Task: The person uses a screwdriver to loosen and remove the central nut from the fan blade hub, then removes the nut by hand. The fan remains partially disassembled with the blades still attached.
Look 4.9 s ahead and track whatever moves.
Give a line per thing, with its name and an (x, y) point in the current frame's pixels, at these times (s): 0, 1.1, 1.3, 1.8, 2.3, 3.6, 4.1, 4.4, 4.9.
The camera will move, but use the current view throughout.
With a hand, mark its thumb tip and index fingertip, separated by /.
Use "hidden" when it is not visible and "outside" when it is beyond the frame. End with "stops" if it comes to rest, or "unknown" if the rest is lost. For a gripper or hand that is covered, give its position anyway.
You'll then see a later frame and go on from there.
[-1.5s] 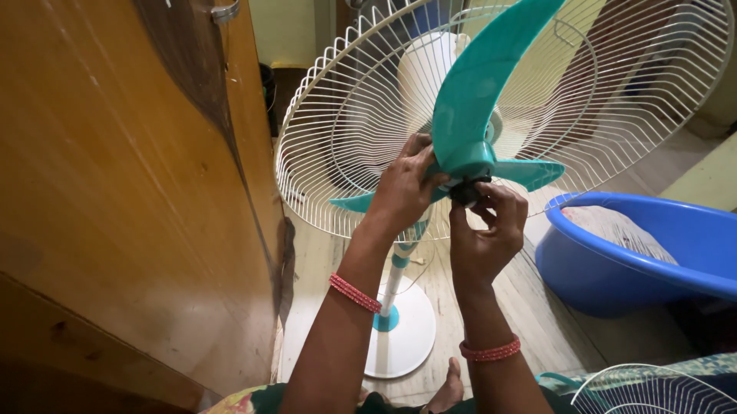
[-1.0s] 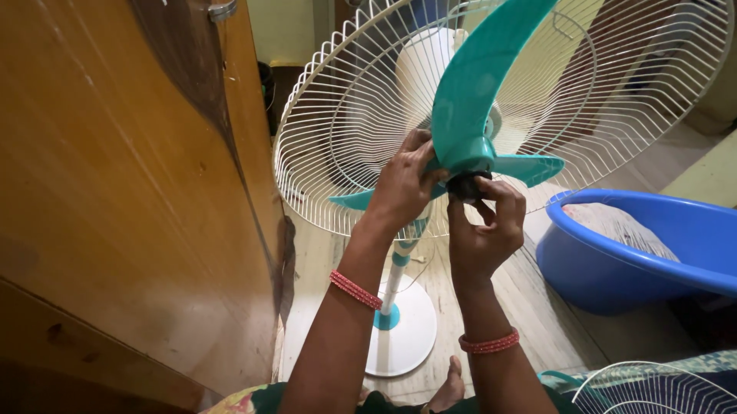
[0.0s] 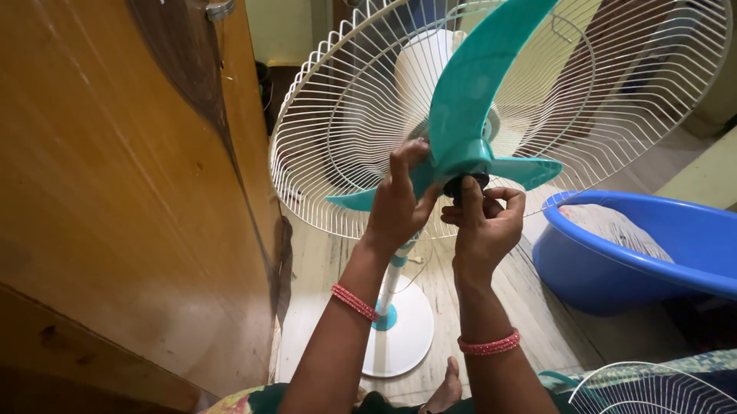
left hand: (443, 182)/(426, 142) (454, 191)/(466, 173) (452, 190)/(467, 169) (443, 193)/(435, 190) (443, 194)/(441, 193) (441, 192)/(435, 189) (431, 195)/(433, 184) (431, 195)/(432, 183) (424, 190)/(414, 175)
right hand: (472, 180)/(488, 191) (465, 189)/(481, 193) (450, 199)/(480, 188) (457, 196)/(479, 192) (478, 191)/(482, 194) (467, 192)/(481, 187) (465, 189)/(481, 187) (462, 187)/(481, 184) (450, 192)/(476, 185)

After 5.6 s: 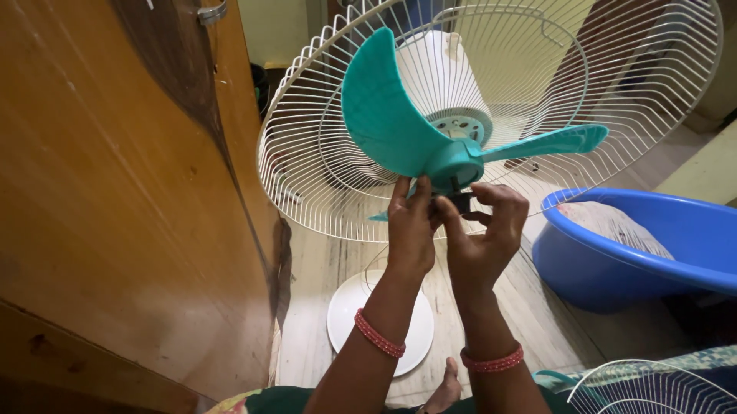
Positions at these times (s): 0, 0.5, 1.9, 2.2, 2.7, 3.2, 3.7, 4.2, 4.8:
black plastic hub nut: (457, 201) (451, 200) (498, 237) (496, 244) (494, 242) (495, 225) (479, 201) (469, 192) (467, 189)
left hand: (422, 177)/(422, 159) (425, 178)/(420, 158) (444, 170)/(409, 150) (447, 171)/(409, 150) (445, 171)/(407, 150) (448, 168)/(411, 153) (458, 169)/(423, 148) stops
right hand: (443, 198)/(472, 188) (441, 207)/(466, 193) (511, 258)/(505, 222) (510, 256)/(513, 223) (509, 261)/(511, 224) (509, 248)/(515, 218) (470, 220)/(495, 198) (457, 208)/(483, 189) (455, 204)/(479, 185)

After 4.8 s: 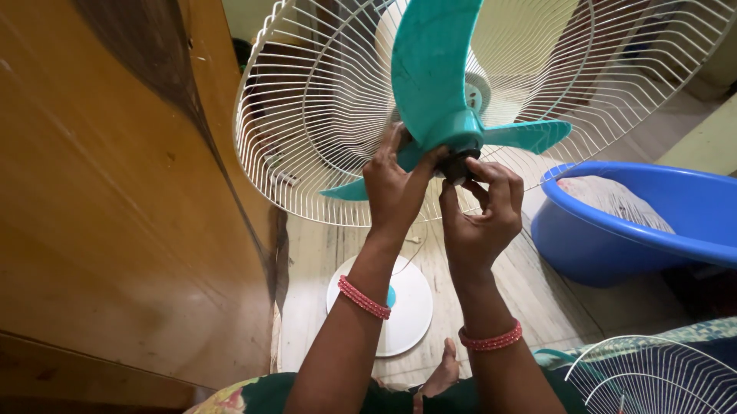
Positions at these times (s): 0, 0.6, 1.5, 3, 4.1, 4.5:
left hand: (444, 146)/(415, 124) (448, 137)/(433, 112) (454, 132)/(444, 119) (454, 136)/(448, 128) stops
right hand: (446, 181)/(470, 159) (450, 179)/(465, 154) (438, 172)/(468, 159) (429, 182)/(472, 170) (437, 179)/(474, 168) (451, 162)/(464, 182)

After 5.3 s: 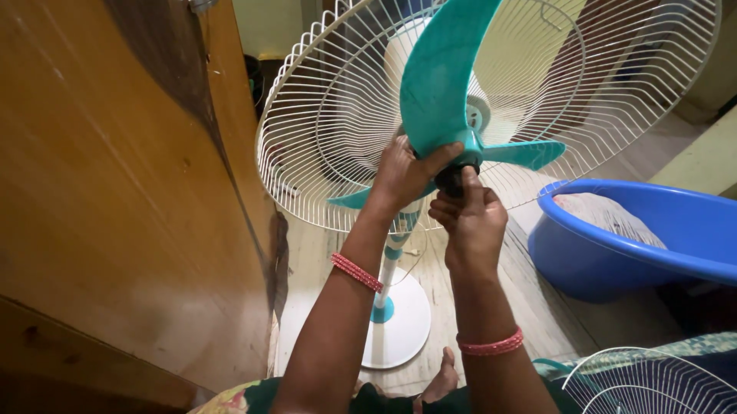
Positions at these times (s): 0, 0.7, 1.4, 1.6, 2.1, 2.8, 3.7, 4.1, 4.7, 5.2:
black plastic hub nut: (456, 178) (452, 182) (475, 203) (475, 207) (474, 209) (474, 197) (463, 184) (472, 189) (466, 188) (466, 185)
right hand: (472, 170)/(461, 186) (444, 177)/(461, 177) (486, 218)/(475, 199) (478, 229)/(476, 197) (470, 234)/(491, 200) (488, 215)/(499, 193) (445, 199)/(480, 181) (458, 204)/(492, 190) (454, 206)/(481, 190) (454, 201)/(480, 188)

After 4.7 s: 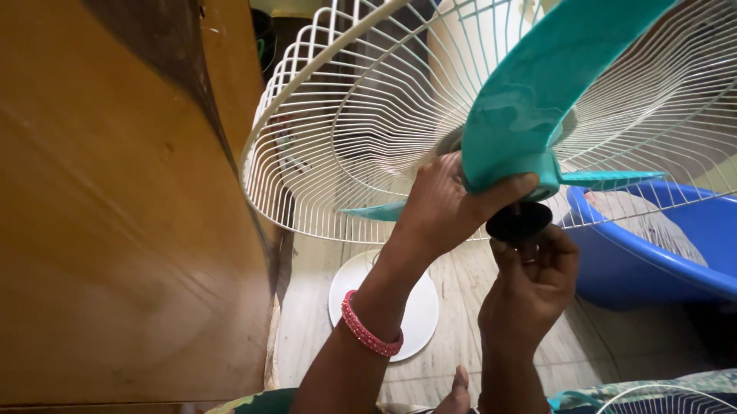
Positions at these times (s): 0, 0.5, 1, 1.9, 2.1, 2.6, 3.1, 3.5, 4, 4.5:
left hand: (529, 184)/(518, 178) (529, 183)/(519, 174) (534, 186)/(518, 174) (532, 185)/(518, 176) (531, 186)/(516, 176) (531, 184)/(515, 175) (527, 183)/(512, 174) (529, 186)/(510, 174) (532, 200)/(517, 172) (531, 201)/(517, 174)
right hand: (499, 244)/(539, 228) (502, 240)/(540, 226) (497, 239)/(541, 230) (488, 229)/(540, 227) (492, 231)/(537, 220) (493, 235)/(529, 217) (491, 218)/(533, 223) (527, 210)/(535, 228) (558, 210)/(517, 214) (485, 229)/(536, 214)

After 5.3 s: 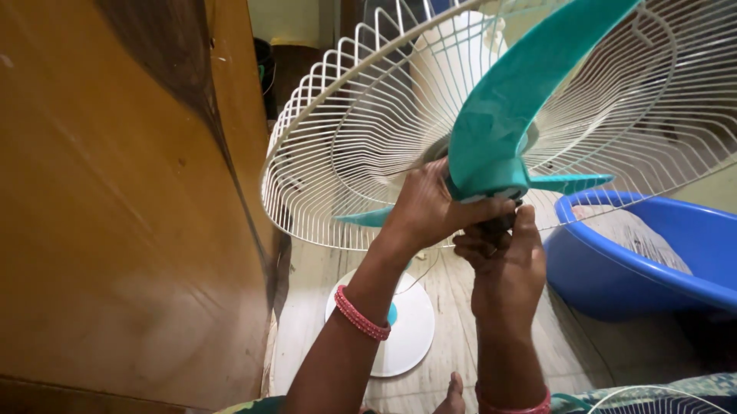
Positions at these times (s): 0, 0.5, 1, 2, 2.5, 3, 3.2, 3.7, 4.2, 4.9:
black plastic hub nut: (497, 221) (496, 217) (508, 215) (497, 215) (493, 217) (528, 263) (532, 256) (492, 239) (492, 241) (485, 238)
teal three-blade fan rotor: (492, 174) (490, 174) (500, 183) (491, 187) (489, 187) (486, 189) (485, 193) (487, 191) (485, 193) (480, 192)
left hand: (508, 206)/(497, 178) (504, 195)/(493, 179) (499, 189)/(493, 172) (472, 225)/(470, 195) (471, 223)/(465, 197) (473, 224)/(463, 198) (471, 226)/(464, 199) (403, 198)/(410, 176) (439, 174)/(455, 172) (299, 178)/(277, 41)
right hand: (532, 215)/(501, 212) (473, 223)/(510, 219) (492, 214)/(521, 219) (478, 217)/(512, 220) (471, 228)/(513, 225) (572, 247)/(538, 238) (500, 245)/(538, 226) (448, 225)/(530, 195) (450, 226)/(522, 192) (444, 222)/(514, 188)

